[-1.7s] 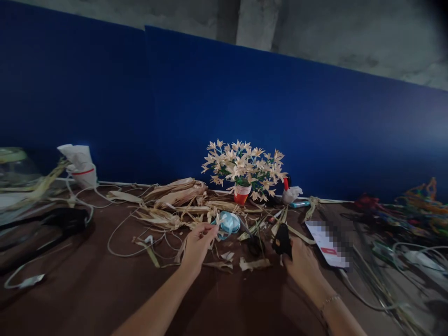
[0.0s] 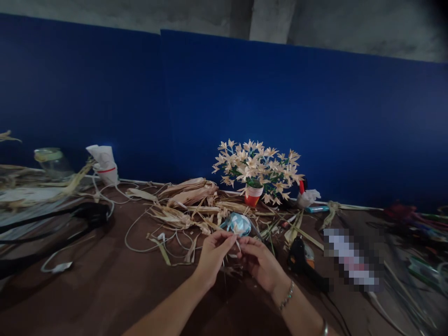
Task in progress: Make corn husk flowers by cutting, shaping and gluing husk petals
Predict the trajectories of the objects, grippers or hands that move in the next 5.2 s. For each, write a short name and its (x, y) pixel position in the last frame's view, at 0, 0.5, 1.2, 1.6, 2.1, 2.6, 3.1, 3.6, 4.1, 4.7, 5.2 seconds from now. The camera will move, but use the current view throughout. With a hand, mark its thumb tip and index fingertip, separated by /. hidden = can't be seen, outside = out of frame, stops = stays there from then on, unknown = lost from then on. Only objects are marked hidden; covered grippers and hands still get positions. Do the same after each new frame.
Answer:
small corn husk flower on a thin stem: (233, 234) (234, 234) (238, 237) (239, 237) (240, 238) (241, 237) (241, 241) (237, 242) (237, 241) (240, 237) (225, 223)
left hand: (236, 237)/(236, 240) (235, 236)/(235, 240) (240, 241)/(236, 247) (241, 242)/(237, 248) (242, 243)/(239, 249) (241, 243)/(239, 247) (243, 246)/(241, 244) (237, 243)/(236, 242) (236, 243)/(236, 244) (235, 241)/(236, 241) (224, 227)/(226, 226)
right hand: (241, 247)/(242, 244) (240, 242)/(239, 244) (246, 239)/(241, 241) (247, 239)/(242, 241) (247, 239)/(242, 241) (253, 239)/(252, 234) (248, 240)/(251, 249) (244, 240)/(246, 250) (244, 241)/(246, 252) (245, 239)/(246, 248) (308, 262)/(305, 248)

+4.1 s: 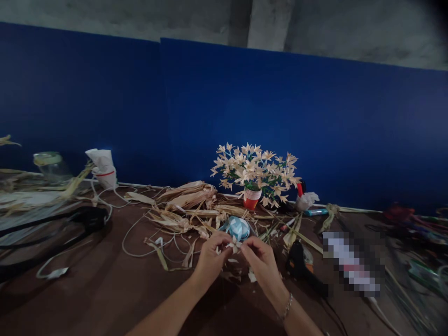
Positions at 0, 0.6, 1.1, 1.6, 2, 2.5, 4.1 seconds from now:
black hot glue gun: (299, 263) (299, 263) (297, 260) (284, 243) (244, 250) (245, 251) hidden
small corn husk flower on a thin stem: (235, 245) (238, 241) (224, 227) stops
left hand: (235, 247)/(235, 248) (233, 245)/(234, 246) (222, 231)/(224, 230) (223, 232)/(225, 231) (226, 234)/(227, 234) (228, 235)/(230, 236) (225, 233)/(226, 232)
right hand: (242, 245)/(244, 256) (243, 243)/(244, 253) (307, 266)/(304, 252) (280, 248)/(279, 237) (243, 254)/(241, 253) (245, 255)/(242, 255) unknown

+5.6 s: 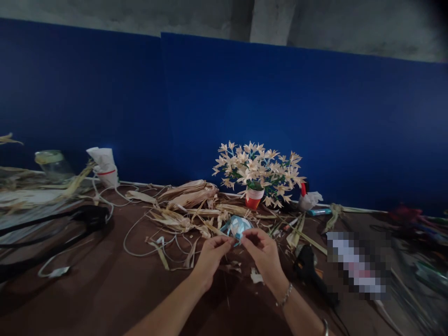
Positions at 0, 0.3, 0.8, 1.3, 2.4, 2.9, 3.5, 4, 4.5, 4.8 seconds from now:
small corn husk flower on a thin stem: (232, 234) (236, 237) (237, 239) (238, 240) (240, 240) (237, 236) (237, 238) (233, 231) (241, 236) (242, 236)
left hand: (234, 241)/(236, 244) (237, 244)/(236, 247) (237, 245)/(236, 249) (239, 246)/(236, 251) (240, 246)/(239, 249) (230, 239)/(233, 240) (228, 239)/(232, 239) (233, 241)/(234, 242) (239, 247)/(237, 248) (241, 249)/(238, 250)
right hand: (242, 238)/(242, 237) (246, 239)/(245, 241) (247, 241)/(245, 244) (248, 242)/(245, 244) (248, 243)/(242, 240) (253, 235)/(251, 241) (245, 243)/(242, 241) (238, 243)/(237, 240) (238, 245)/(241, 246) (238, 245)/(242, 247)

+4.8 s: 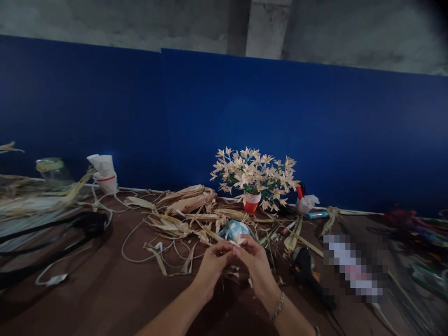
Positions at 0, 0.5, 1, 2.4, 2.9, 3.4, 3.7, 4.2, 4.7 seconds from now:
small corn husk flower on a thin stem: (239, 240) (238, 239) (239, 242) (230, 235) (235, 242) (239, 246) stops
left hand: (238, 252)/(236, 254) (238, 251)/(236, 255) (238, 251)/(236, 255) (230, 245)/(231, 246) (232, 247)/(234, 249) (235, 252)/(235, 248) (231, 248)/(231, 246) (229, 245)/(231, 252) (233, 247)/(230, 253)
right hand: (235, 249)/(239, 251) (235, 248)/(239, 250) (236, 248)/(238, 253) (243, 241)/(244, 248) (239, 248)/(241, 243) (238, 251)/(239, 255) (237, 252)/(238, 256) (241, 249)/(240, 250) (240, 249)/(240, 251)

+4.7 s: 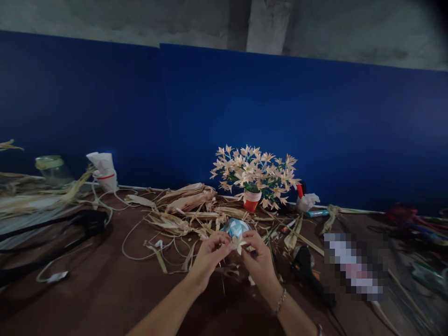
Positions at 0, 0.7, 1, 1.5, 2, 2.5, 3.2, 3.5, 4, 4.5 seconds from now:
left hand: (233, 245)/(230, 251) (228, 242)/(228, 249) (232, 246)/(233, 239) (236, 248)/(233, 252) (238, 249)/(236, 253) (235, 246)/(233, 247) (236, 248)/(234, 247) (237, 250)/(232, 250) (234, 248)/(233, 250) (230, 244)/(231, 245)

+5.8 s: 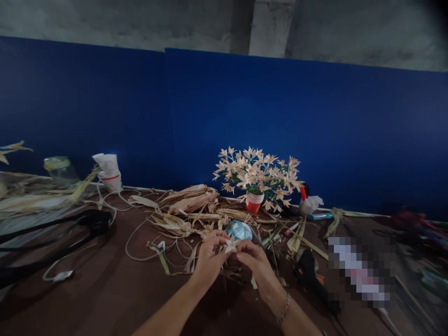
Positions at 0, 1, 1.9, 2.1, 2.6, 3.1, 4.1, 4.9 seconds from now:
small corn husk flower on a thin stem: (231, 245) (240, 260) (233, 249) (236, 253) (240, 261) (243, 274) (238, 249) (236, 248)
left hand: (232, 248)/(231, 250) (238, 257)/(239, 261) (234, 252)/(232, 253) (236, 255)/(235, 256) (241, 262)/(239, 265) (242, 270)/(242, 277) (238, 251)/(238, 254) (237, 256)/(233, 258)
right hand: (239, 255)/(240, 254) (243, 249)/(244, 253) (239, 257)/(240, 256) (245, 248)/(243, 249) (243, 251)/(241, 250) (239, 260)/(243, 264) (236, 259)/(236, 259) (236, 260)/(238, 261)

